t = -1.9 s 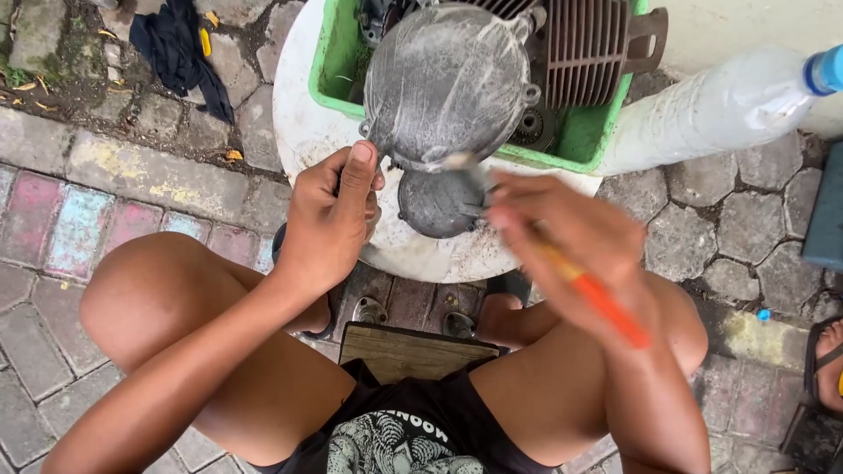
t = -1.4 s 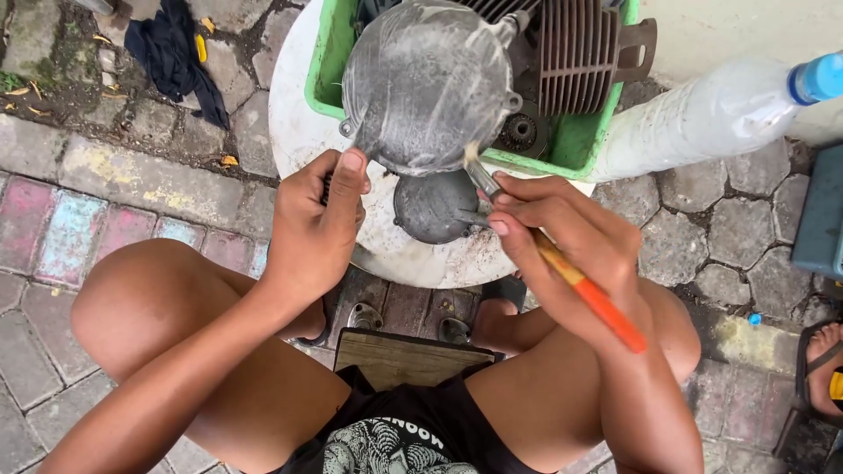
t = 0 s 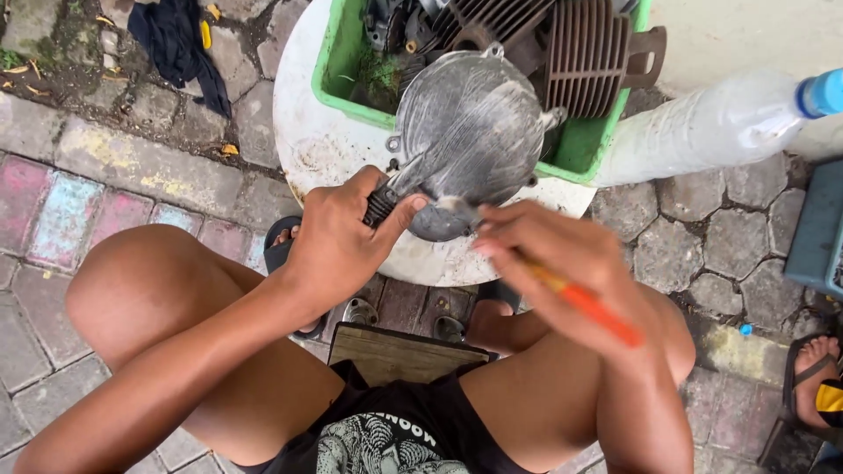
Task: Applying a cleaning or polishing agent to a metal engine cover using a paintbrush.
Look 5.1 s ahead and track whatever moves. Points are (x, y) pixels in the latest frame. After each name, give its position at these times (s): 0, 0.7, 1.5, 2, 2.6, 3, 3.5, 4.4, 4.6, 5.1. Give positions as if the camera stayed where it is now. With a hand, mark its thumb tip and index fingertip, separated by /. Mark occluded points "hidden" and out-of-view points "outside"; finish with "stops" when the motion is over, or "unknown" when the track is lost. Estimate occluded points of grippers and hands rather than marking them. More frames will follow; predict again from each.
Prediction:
large round gray metal engine cover: (469, 129) (466, 132) (453, 109) (457, 111) (483, 154) (485, 158) (478, 166) (473, 185) stops
paintbrush with orange-tipped wooden handle: (543, 274) (483, 266) (474, 272) (517, 255) (537, 255) (542, 240) (529, 233) (577, 205) (585, 196) (617, 196)
left hand: (420, 204)/(377, 212) (397, 213)/(385, 226) (394, 200)/(385, 204) (418, 202)/(379, 206) (409, 201)/(397, 219) (429, 225)/(401, 226) (410, 214)/(402, 223) (357, 223)/(389, 234) (357, 221)/(385, 236) (371, 214)/(382, 238)
right hand: (485, 257)/(479, 251) (437, 244)/(441, 233) (437, 253)/(449, 254) (481, 227)/(483, 220) (468, 231)/(466, 243) (491, 198)/(504, 213) (479, 194)/(485, 203) (509, 185)/(517, 189) (530, 178)/(534, 161) (560, 170)/(559, 168)

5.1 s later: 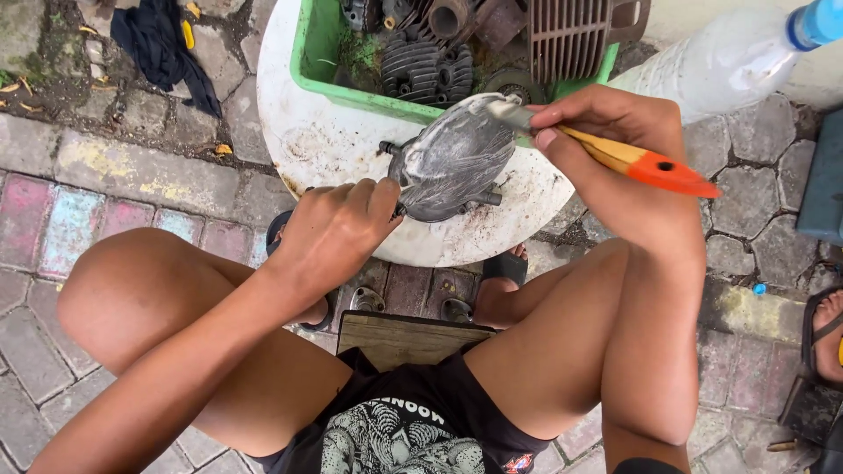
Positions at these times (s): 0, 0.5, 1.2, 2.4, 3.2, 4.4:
large round gray metal engine cover: (458, 155) (465, 143) (445, 127) (429, 88) (426, 75) (441, 82)
paintbrush with orange-tipped wooden handle: (601, 150) (659, 133) (680, 147) (693, 148) (671, 161) (648, 193)
left hand: (357, 193)/(370, 217) (387, 206)/(370, 200) (372, 200)/(347, 195) (363, 177)/(328, 168) (360, 169)/(324, 179) (374, 161)/(331, 181)
right hand: (541, 129)/(539, 126) (591, 105)/(571, 104) (604, 124)/(580, 117) (623, 112)/(619, 92) (596, 133)/(592, 115) (572, 171)/(570, 150)

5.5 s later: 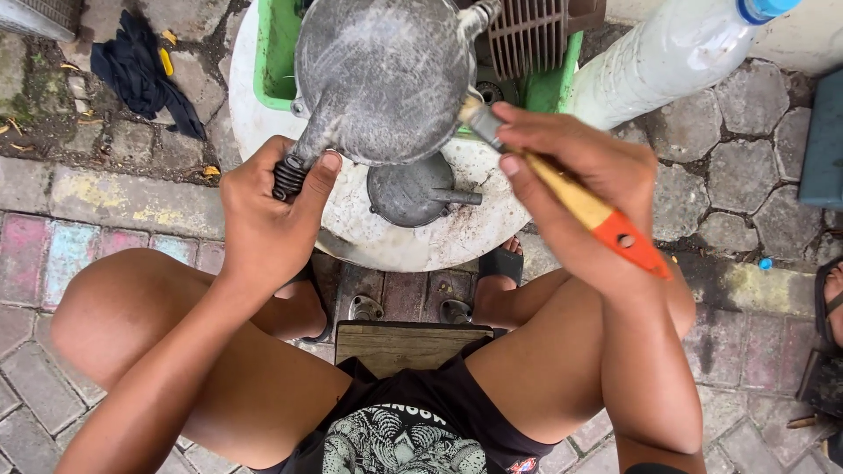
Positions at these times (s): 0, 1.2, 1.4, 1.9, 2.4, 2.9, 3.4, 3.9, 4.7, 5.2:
large round gray metal engine cover: (382, 79) (374, 65) (382, 61) (375, 60) (365, 49) (361, 48) (360, 49) (366, 54) (398, 65) (414, 68)
paintbrush with orange-tipped wooden handle: (564, 190) (415, 237) (407, 209) (417, 221) (430, 225) (523, 174) (474, 205) (501, 213) (541, 196) (523, 227)
left hand: (331, 156)/(293, 198) (278, 118)/(323, 173) (280, 120)/(334, 176) (300, 124)/(330, 177) (289, 113)/(325, 168) (280, 121)/(314, 180) (284, 121)/(313, 170) (288, 130)/(319, 184) (361, 165)/(326, 200) (372, 174)/(340, 192)
right hand: (502, 162)/(500, 139) (377, 215)/(376, 209) (374, 173)/(369, 156) (379, 179)/(378, 169) (388, 184)/(391, 181) (488, 106)/(493, 101) (438, 169)/(435, 162) (429, 193)/(434, 168) (501, 113)/(504, 139) (449, 169)/(457, 183)

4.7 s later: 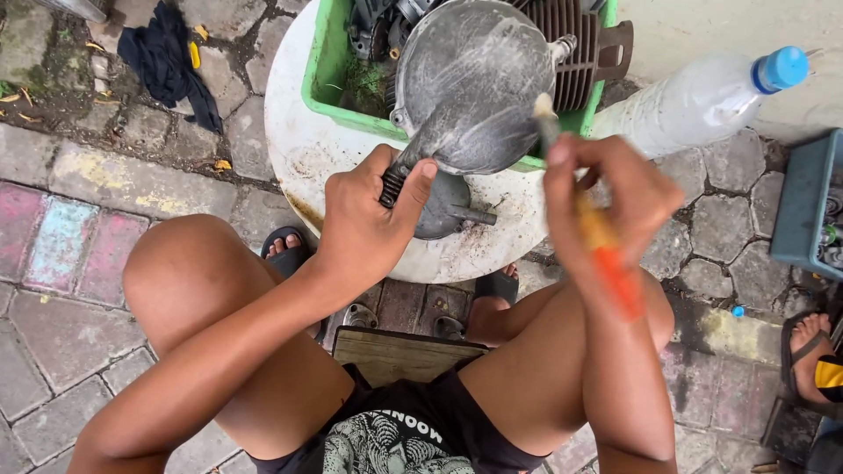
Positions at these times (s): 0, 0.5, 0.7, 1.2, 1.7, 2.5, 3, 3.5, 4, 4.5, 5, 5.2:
large round gray metal engine cover: (474, 87) (482, 91) (478, 94) (497, 121) (488, 122) (494, 125) (496, 143) (482, 164) (470, 188) (474, 189) (469, 158) (470, 153)
paintbrush with orange-tipped wooden handle: (590, 213) (574, 238) (546, 266) (624, 218) (596, 222) (551, 250) (570, 237) (524, 245) (545, 237) (589, 210) (641, 176) (658, 164)
left hand: (428, 170)/(385, 198) (429, 179)/(395, 193) (425, 175)/(387, 200) (433, 198)/(406, 194) (428, 199)/(405, 191) (428, 208)/(420, 190) (424, 228)/(417, 200) (415, 219)/(401, 233) (400, 225)/(390, 225) (406, 239)/(389, 231) (410, 218)/(383, 209) (410, 214)/(380, 215)
right hand: (564, 138)/(559, 161) (514, 181)/(515, 195) (480, 214)/(479, 210) (573, 146)/(559, 152) (524, 170)/(521, 179) (469, 217)/(467, 223) (480, 204)/(474, 217) (437, 228)/(451, 245) (472, 195)/(474, 213) (497, 174)/(512, 203) (542, 141)/(539, 158) (570, 112)/(560, 132)

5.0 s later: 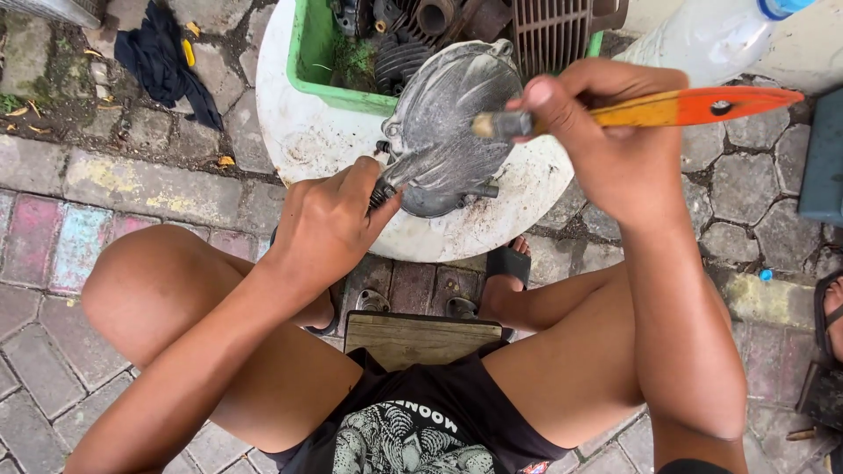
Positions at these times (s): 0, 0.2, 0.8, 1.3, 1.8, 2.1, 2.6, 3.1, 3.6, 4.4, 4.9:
large round gray metal engine cover: (456, 118) (456, 113) (462, 112) (459, 106) (449, 91) (422, 66) (440, 70) (453, 72) (455, 77) (450, 80) (448, 73)
paintbrush with orange-tipped wooden handle: (635, 112) (653, 96) (693, 73) (719, 62) (715, 61) (705, 83) (664, 115) (642, 110) (612, 143) (570, 169) (590, 154)
left hand: (400, 187)/(370, 179) (399, 183)/(367, 186) (394, 192)/(363, 186) (384, 191)/(352, 182) (379, 181)/(343, 173) (363, 158)/(321, 163) (376, 163)/(340, 164) (389, 161)/(355, 164) (392, 163)/(361, 166) (391, 164)/(364, 155) (388, 161)/(361, 153)
right hand: (524, 84)/(524, 106) (551, 47)/(545, 75) (619, 18)/(605, 54) (632, 18)/(634, 51) (615, 30)/(614, 77) (624, 17)/(600, 64) (567, 48)/(568, 60) (570, 35)/(567, 47) (505, 112)/(503, 124) (465, 151)/(477, 155) (499, 111)/(490, 132)

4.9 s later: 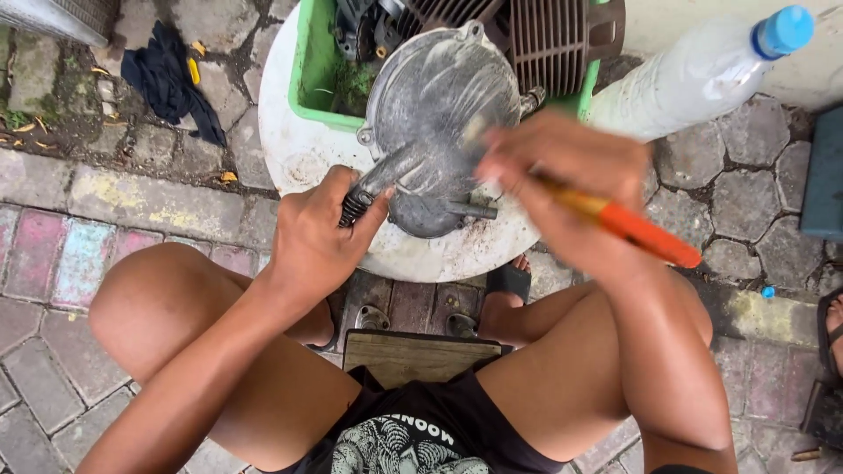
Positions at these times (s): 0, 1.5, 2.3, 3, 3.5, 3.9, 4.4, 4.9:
large round gray metal engine cover: (443, 111) (462, 134) (460, 150) (471, 164) (468, 159) stops
paintbrush with orange-tipped wooden handle: (580, 203) (553, 215) (553, 200) (517, 207) (503, 234) (524, 198) (516, 202) (591, 148)
left hand: (384, 195)/(358, 188) (402, 212)/(377, 196) (408, 219)/(387, 204) (414, 230)/(396, 219) (414, 225)/(391, 211) (410, 227)/(391, 216) (409, 227)/(390, 206) (407, 227)/(387, 215)
right hand: (490, 161)/(481, 178) (456, 194)/(471, 212) (476, 151)/(474, 162) (438, 197)/(457, 207) (439, 221)/(435, 214) (465, 160)/(476, 166) (448, 187)/(448, 176) (501, 126)/(506, 129)

